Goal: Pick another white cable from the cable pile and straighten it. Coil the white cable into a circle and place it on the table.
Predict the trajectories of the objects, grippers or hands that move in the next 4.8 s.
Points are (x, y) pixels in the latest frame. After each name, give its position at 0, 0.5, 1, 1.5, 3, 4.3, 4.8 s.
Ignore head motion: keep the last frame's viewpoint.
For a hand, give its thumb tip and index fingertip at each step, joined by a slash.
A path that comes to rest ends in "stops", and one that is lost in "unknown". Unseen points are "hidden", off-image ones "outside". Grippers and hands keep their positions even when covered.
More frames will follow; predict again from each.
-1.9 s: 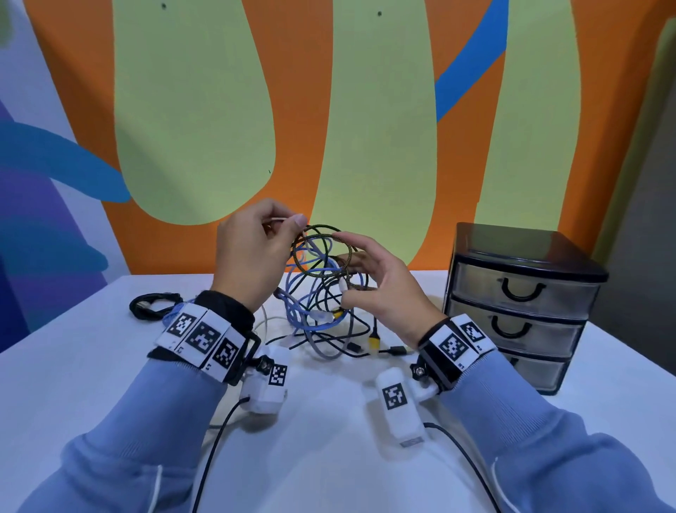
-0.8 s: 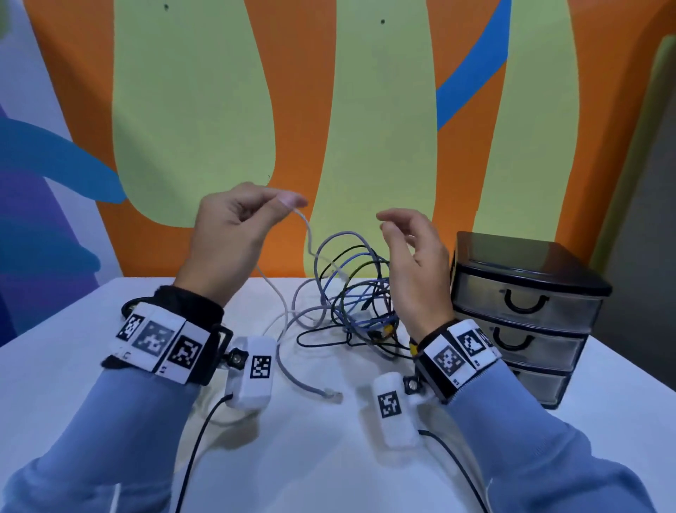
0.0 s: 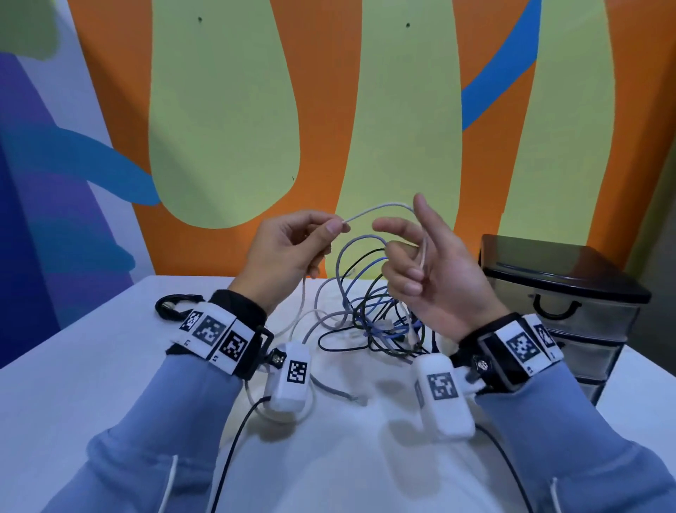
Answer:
white USB cable: (364, 213) (376, 212) (365, 208) (374, 263) (369, 238) (374, 253) (382, 256)
left hand: (334, 225)/(341, 233) (352, 220)/(353, 220) (343, 209)/(347, 208) (386, 272)/(375, 280) (351, 221)/(336, 231) (366, 243)/(357, 243) (366, 231)/(376, 228)
right hand: (413, 203)/(377, 231) (408, 202)/(381, 230) (391, 210)/(354, 219) (386, 222)/(374, 208) (382, 246)/(366, 257) (377, 239)/(367, 263) (396, 232)/(407, 256)

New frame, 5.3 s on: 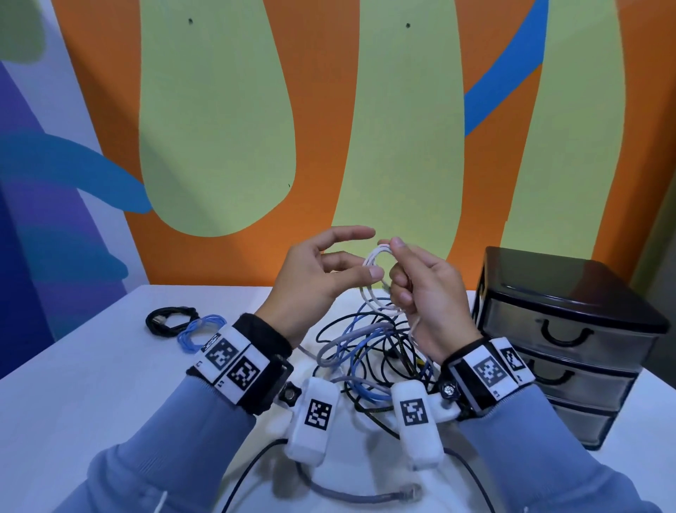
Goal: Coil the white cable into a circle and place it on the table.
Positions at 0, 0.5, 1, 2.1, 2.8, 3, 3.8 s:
white USB cable: (378, 273) (364, 262) (370, 267) (365, 272) (373, 268) (376, 268) (379, 282)
left hand: (377, 271)/(371, 235) (353, 261)/(364, 226) (346, 249)/(346, 244) (354, 257)/(349, 241) (365, 284)/(353, 263) (355, 290)/(355, 262) (357, 282)/(358, 272)
right hand: (396, 243)/(379, 250) (365, 233)/(357, 248) (389, 244)/(393, 265) (386, 251)/(373, 272) (395, 248)/(380, 263) (397, 248)/(382, 261) (396, 239)/(386, 269)

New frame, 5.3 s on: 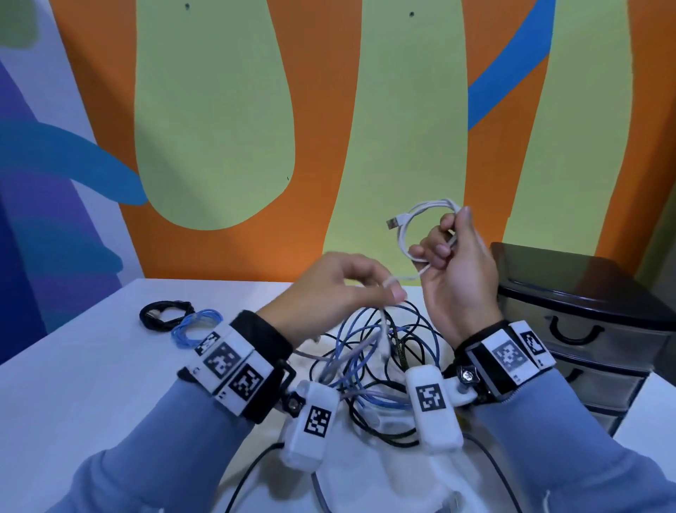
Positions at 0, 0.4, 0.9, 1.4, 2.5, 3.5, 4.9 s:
white USB cable: (427, 233) (393, 245) (391, 250) (378, 261) (365, 278) (361, 272) (354, 273)
left hand: (399, 293)/(393, 299) (330, 243)/(338, 237) (324, 238)/(326, 235) (336, 225)/(341, 225) (353, 254)/(354, 252) (328, 239)/(343, 237) (347, 271)/(351, 253)
right hand: (465, 212)/(443, 226) (428, 223)/(413, 236) (424, 227)/(413, 245) (407, 229)/(400, 252) (376, 246)/(357, 250) (385, 243)/(367, 238) (377, 251)/(357, 249)

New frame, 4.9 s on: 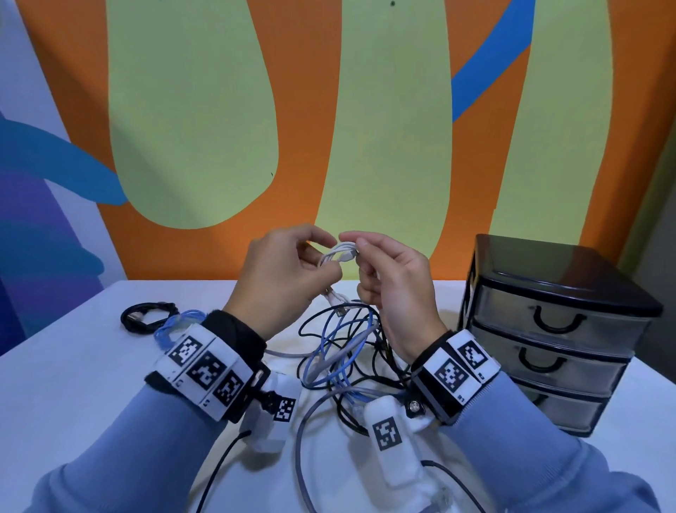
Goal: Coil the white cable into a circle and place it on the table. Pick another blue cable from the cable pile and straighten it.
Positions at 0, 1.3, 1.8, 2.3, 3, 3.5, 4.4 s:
white USB cable: (338, 269) (209, 240) (234, 324) (237, 326) (247, 329) stops
blue ethernet cable: (338, 354) (338, 354) (336, 347) (343, 309) (337, 241) (337, 235) (247, 211)
tangle of black and grey cables: (349, 362) (340, 371) (350, 363) (358, 345) (354, 349) (357, 344) (359, 365)
left hand: (332, 267)/(335, 248) (201, 225)/(170, 218) (231, 305)/(226, 306) (354, 296)/(354, 277) (291, 214)/(292, 197) (267, 219)/(288, 220) (162, 170)/(175, 176)
right hand: (361, 246)/(341, 244) (305, 307)/(314, 314) (344, 265)/(341, 295) (368, 236)/(355, 258) (345, 256)/(337, 264) (384, 251)/(373, 250) (301, 325)/(304, 326)

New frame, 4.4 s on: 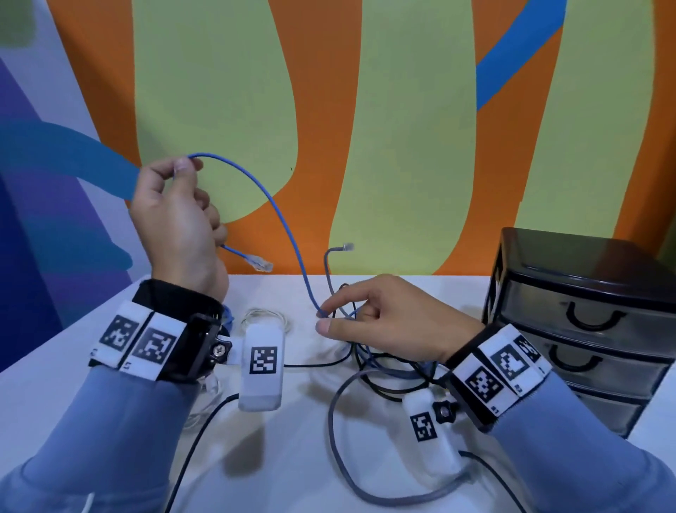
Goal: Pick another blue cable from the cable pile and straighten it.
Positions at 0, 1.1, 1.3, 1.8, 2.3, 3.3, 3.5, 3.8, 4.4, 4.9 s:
blue ethernet cable: (272, 203) (384, 246) (378, 241) (351, 219) (315, 183) (332, 278) (305, 212) (305, 214) (355, 254) (319, 252)
tangle of black and grey cables: (380, 360) (387, 334) (386, 330) (359, 339) (344, 322) (360, 336) (378, 328) (381, 325) (371, 334) (334, 330)
left hand: (187, 166)/(200, 171) (384, 289)/(352, 289) (371, 272)/(357, 282) (312, 236)/(314, 250) (252, 210)/(259, 217) (338, 221)/(345, 202) (255, 175)/(244, 154) (245, 194)/(243, 172) (335, 260)/(329, 230) (288, 203)/(288, 218)
right hand: (323, 318)/(326, 320) (404, 218)/(392, 225) (390, 203)/(381, 217) (394, 214)/(385, 258) (438, 233)/(430, 267) (345, 292)/(341, 288) (368, 291)/(372, 284) (382, 278)/(377, 270) (380, 269)/(373, 276) (405, 219)/(401, 251)

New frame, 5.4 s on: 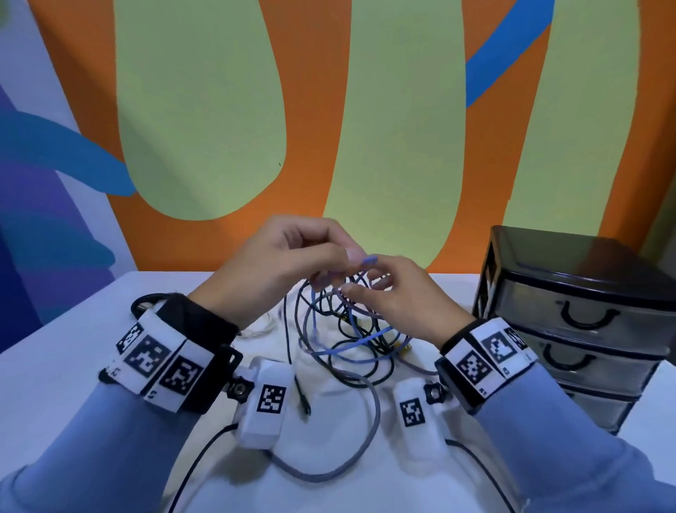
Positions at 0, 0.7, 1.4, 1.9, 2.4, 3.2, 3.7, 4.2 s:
blue ethernet cable: (359, 291) (354, 293) (311, 223) (325, 224) (351, 220) (311, 164) (366, 243) (284, 201)
tangle of black and grey cables: (343, 328) (335, 309) (337, 298) (329, 310) (333, 337) (371, 320) (363, 333) (363, 337)
left hand: (350, 257)/(355, 268) (318, 242)/(321, 238) (237, 184)/(240, 194) (266, 176)/(261, 221) (318, 193)/(318, 193) (234, 204)/(209, 163) (363, 236)/(361, 241) (204, 148)/(221, 166)
right hand: (342, 283)/(346, 283) (361, 280)/(345, 280) (377, 257)/(373, 276) (420, 260)/(390, 210) (335, 300)/(327, 290) (417, 251)/(381, 259) (377, 254)/(355, 252) (337, 288)/(357, 285)

